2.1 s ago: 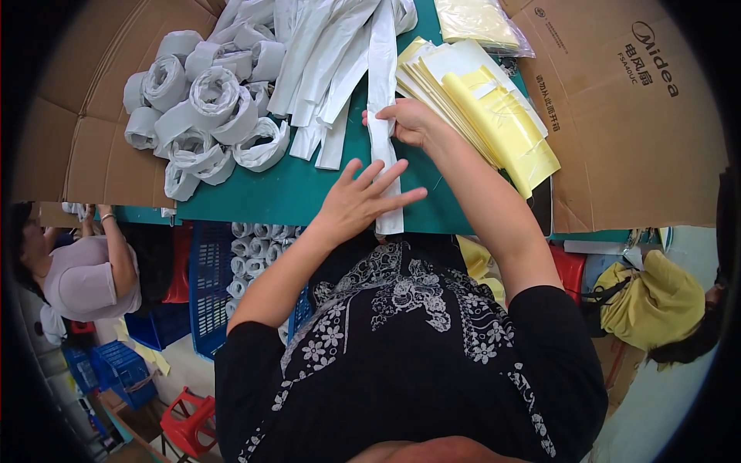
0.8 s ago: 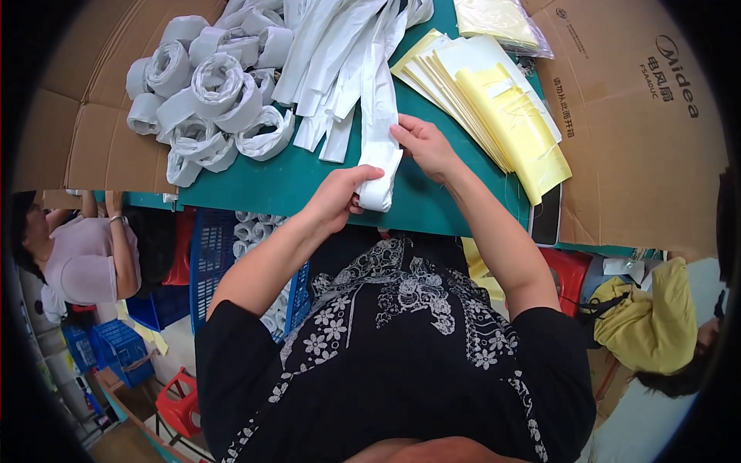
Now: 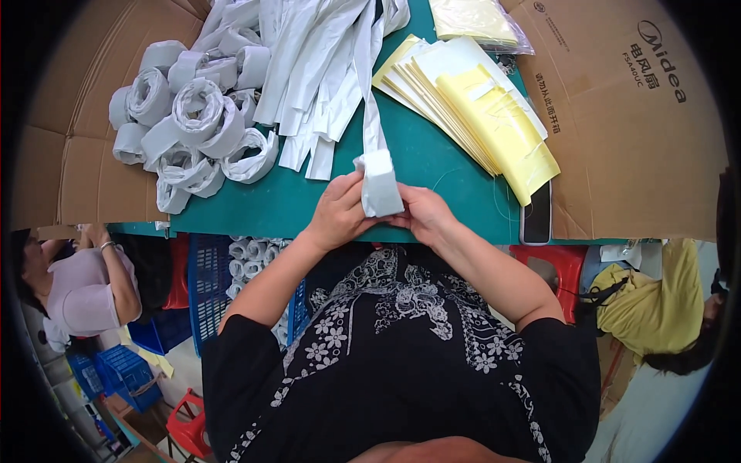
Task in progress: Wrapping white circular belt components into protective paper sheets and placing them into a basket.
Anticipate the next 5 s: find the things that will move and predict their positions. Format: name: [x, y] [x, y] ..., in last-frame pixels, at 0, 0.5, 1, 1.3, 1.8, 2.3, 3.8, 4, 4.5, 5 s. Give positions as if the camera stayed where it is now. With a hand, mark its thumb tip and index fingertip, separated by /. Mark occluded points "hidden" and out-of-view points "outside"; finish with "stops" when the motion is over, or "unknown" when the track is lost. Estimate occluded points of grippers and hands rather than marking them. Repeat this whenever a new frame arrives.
white paper-wrapped belt: [380, 183] [388, 217] [372, 208] [420, 124] [427, 172] [403, 200] [394, 158] [384, 154] [388, 104] [363, 102]
left hand: [379, 212]/[378, 188] [368, 254]/[379, 241] [356, 271]/[364, 263] [414, 173]/[423, 163] [417, 219]/[428, 205] [408, 169]/[422, 186] [393, 137]/[404, 144] [379, 128]/[397, 138] [385, 124]/[389, 117] [352, 74]/[366, 85]
right hand: [392, 181]/[379, 189] [385, 167]/[365, 160] outside outside [436, 142]/[418, 156] [417, 188]/[401, 185] [404, 147]/[397, 111] [396, 140]/[388, 108] [400, 119]/[386, 105] [382, 99]/[372, 85]

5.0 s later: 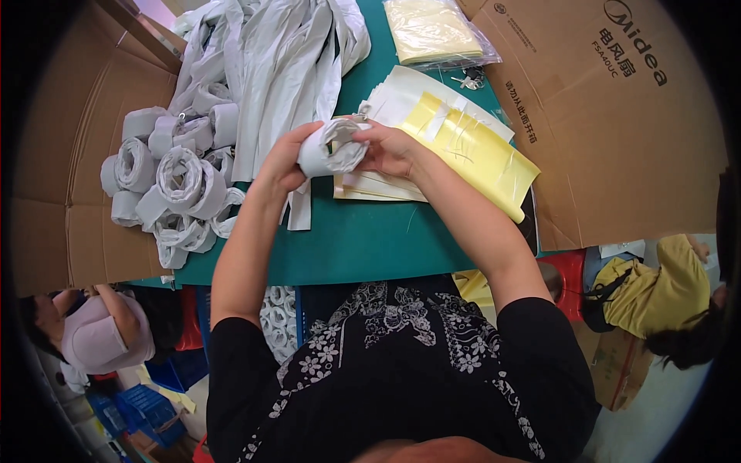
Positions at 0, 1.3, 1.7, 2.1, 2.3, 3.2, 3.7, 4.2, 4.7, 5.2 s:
white paper-wrapped belt: [333, 147] [409, 219] [415, 208] [547, 103] [514, 83] [425, 87] [396, 133] [397, 120] [358, 124] [332, 147]
small white adhesive strip: [435, 123] [435, 123] [435, 123] [434, 123] [432, 126] [336, 116] [385, 146] [353, 159] stops
left hand: [318, 124]/[334, 130] [411, 255]/[414, 226] [393, 208]/[412, 194] [426, 107]/[419, 106] [435, 112]/[426, 111] [315, 106]/[326, 96] [398, 150]/[384, 138] [377, 151]/[345, 148] [374, 179]/[364, 146] [361, 202]/[337, 145]
right hand: [352, 142]/[342, 127] [430, 234]/[418, 213] [417, 247]/[427, 214] [568, 135]/[552, 111] [531, 105]/[517, 87] [443, 100]/[435, 98] [413, 147]/[412, 136] [405, 161]/[407, 134] [389, 172]/[381, 150] [372, 191]/[349, 181]

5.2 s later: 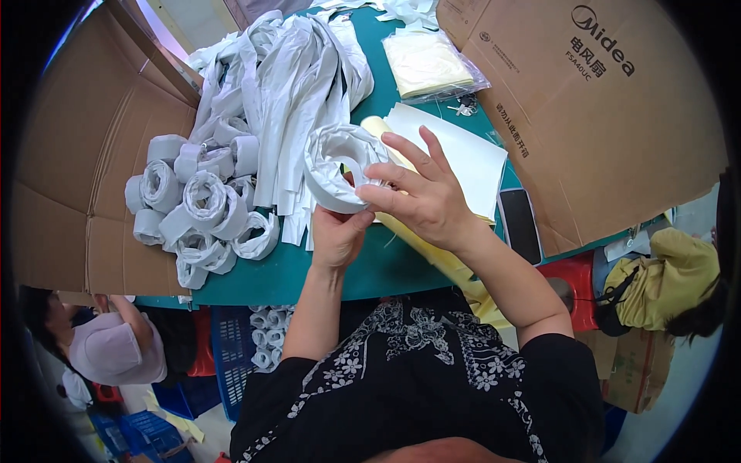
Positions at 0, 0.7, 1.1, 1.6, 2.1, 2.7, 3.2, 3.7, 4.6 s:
white paper-wrapped belt: [345, 167] [355, 172] [376, 167] [387, 209] [388, 231] [384, 201] [397, 206] [227, 95] [221, 134]
small white adhesive strip: [368, 176] [366, 166] [396, 164] [398, 215] hidden hidden hidden hidden hidden
yellow backing sheet: [440, 257] [440, 257] [440, 257] [440, 257] [440, 257] [440, 257] [440, 257] [440, 257] [440, 226]
left hand: [372, 214]/[349, 167] [370, 216]/[363, 164] [374, 195]/[348, 156] [389, 214]/[383, 206] [379, 229]/[390, 212] [370, 210]/[382, 194] [399, 212]/[393, 174] [209, 81]/[202, 78] [449, 184]/[441, 169]
right hand: [381, 204]/[361, 194] [382, 213]/[378, 180] [394, 196]/[398, 181] [399, 208]/[400, 203] [387, 208]/[388, 218] [392, 176]/[387, 189] [399, 181]/[391, 187] [449, 140]/[443, 144] [464, 230]/[467, 229]

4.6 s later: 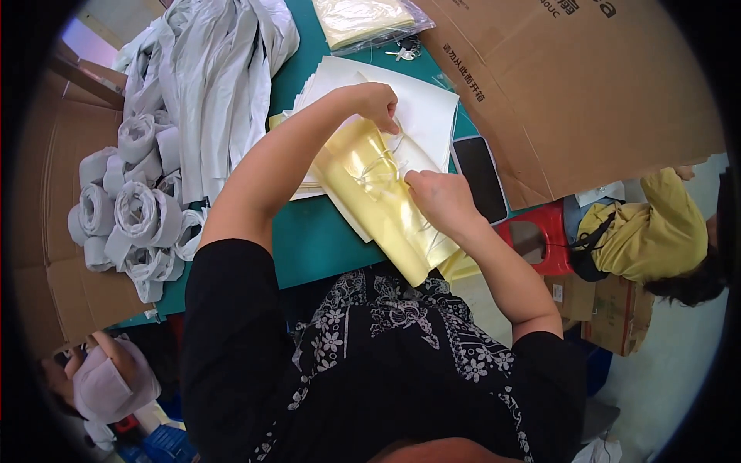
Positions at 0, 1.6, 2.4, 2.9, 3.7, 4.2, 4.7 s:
yellow backing sheet: [380, 197] [566, 180] [639, 172] [532, 277] hidden hidden hidden
white sticker trim scrap: hidden [418, 148] [413, 148] [380, 159] [380, 159] [412, 162] [488, 297]
left hand: [394, 137]/[384, 121] [380, 220]/[380, 172] [380, 224]/[385, 175] [371, 215]/[384, 172] [376, 220]/[382, 176] [384, 220]/[388, 176] [378, 217]/[385, 175]
right hand: [416, 189]/[419, 186] [573, 178]/[545, 183] [643, 102]/[619, 93] [547, 280]/[549, 272] [451, 270]/[450, 246] [435, 157]/[427, 168] [480, 300]/[483, 289]

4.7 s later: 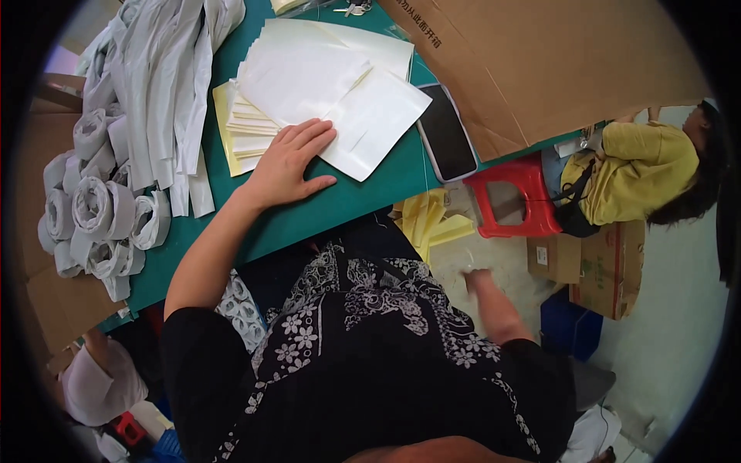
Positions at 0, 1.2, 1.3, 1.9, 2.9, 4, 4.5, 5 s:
white wrapped belt roll: [106, 259] [106, 259] [106, 259] [106, 259] [114, 243] [106, 319] [220, 299] [201, 269]
pair of white wrapped belt rolls: [102, 210] [102, 210] [102, 210] [102, 210] [104, 214] [86, 201] [148, 256] [147, 237]
left hand: [332, 180]/[336, 133] [338, 146]/[336, 124] [336, 157]/[334, 134] [232, 226]/[217, 212] [92, 219]/[82, 205] [107, 327]/[87, 315] [225, 295]/[220, 297] [207, 264]/[201, 265]
right hand: [462, 268]/[465, 256] [465, 290]/[481, 286] [464, 280]/[479, 270] [427, 236]/[402, 210] [100, 226]/[87, 205] [99, 225]/[98, 209] [167, 267]/[144, 281] [148, 252]/[152, 231]

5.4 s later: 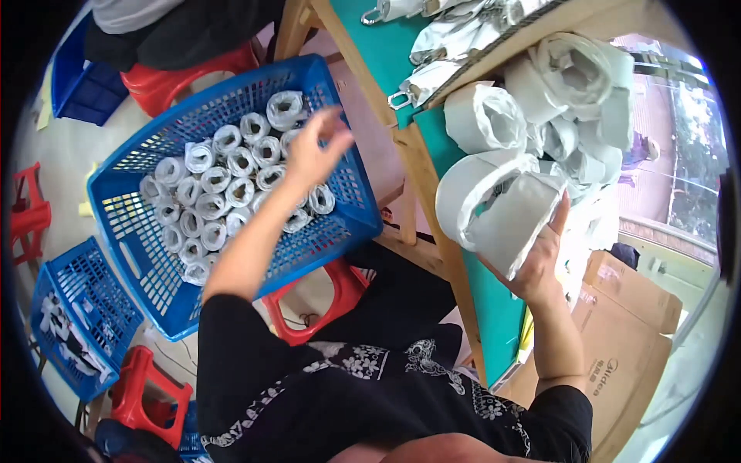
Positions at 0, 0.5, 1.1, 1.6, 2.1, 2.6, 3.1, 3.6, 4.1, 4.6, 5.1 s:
pair of white wrapped belt rolls: [500, 208] [331, 307] [285, 181] [302, 132] stops
white wrapped belt roll: [484, 119] [484, 119] [484, 119] [484, 119] [493, 119] [247, 160] [306, 165] stops
pair of white wrapped belt rolls: [523, 211] [523, 211] [523, 211] [523, 211] [513, 206] [525, 176] [539, 192] [516, 199] [342, 288] [246, 162] [252, 125]
left hand: [353, 139]/[335, 107] [329, 321]/[322, 283] [285, 181]/[277, 172] [301, 129]/[298, 147] [490, 158]/[516, 140] [269, 194]/[248, 157] [313, 173]/[315, 168] [371, 200]/[366, 175] [347, 320]/[341, 280] [245, 172]/[243, 165] [263, 129]/[253, 136]
right hand: [490, 247]/[494, 225] [354, 340]/[343, 323] [454, 259]/[448, 228] [444, 269]/[435, 252] [508, 237]/[542, 218] [527, 216]/[540, 185] [516, 218]/[532, 182] [510, 237]/[507, 217] [376, 342]/[352, 337] [448, 247]/[458, 207] [460, 254]/[462, 214]

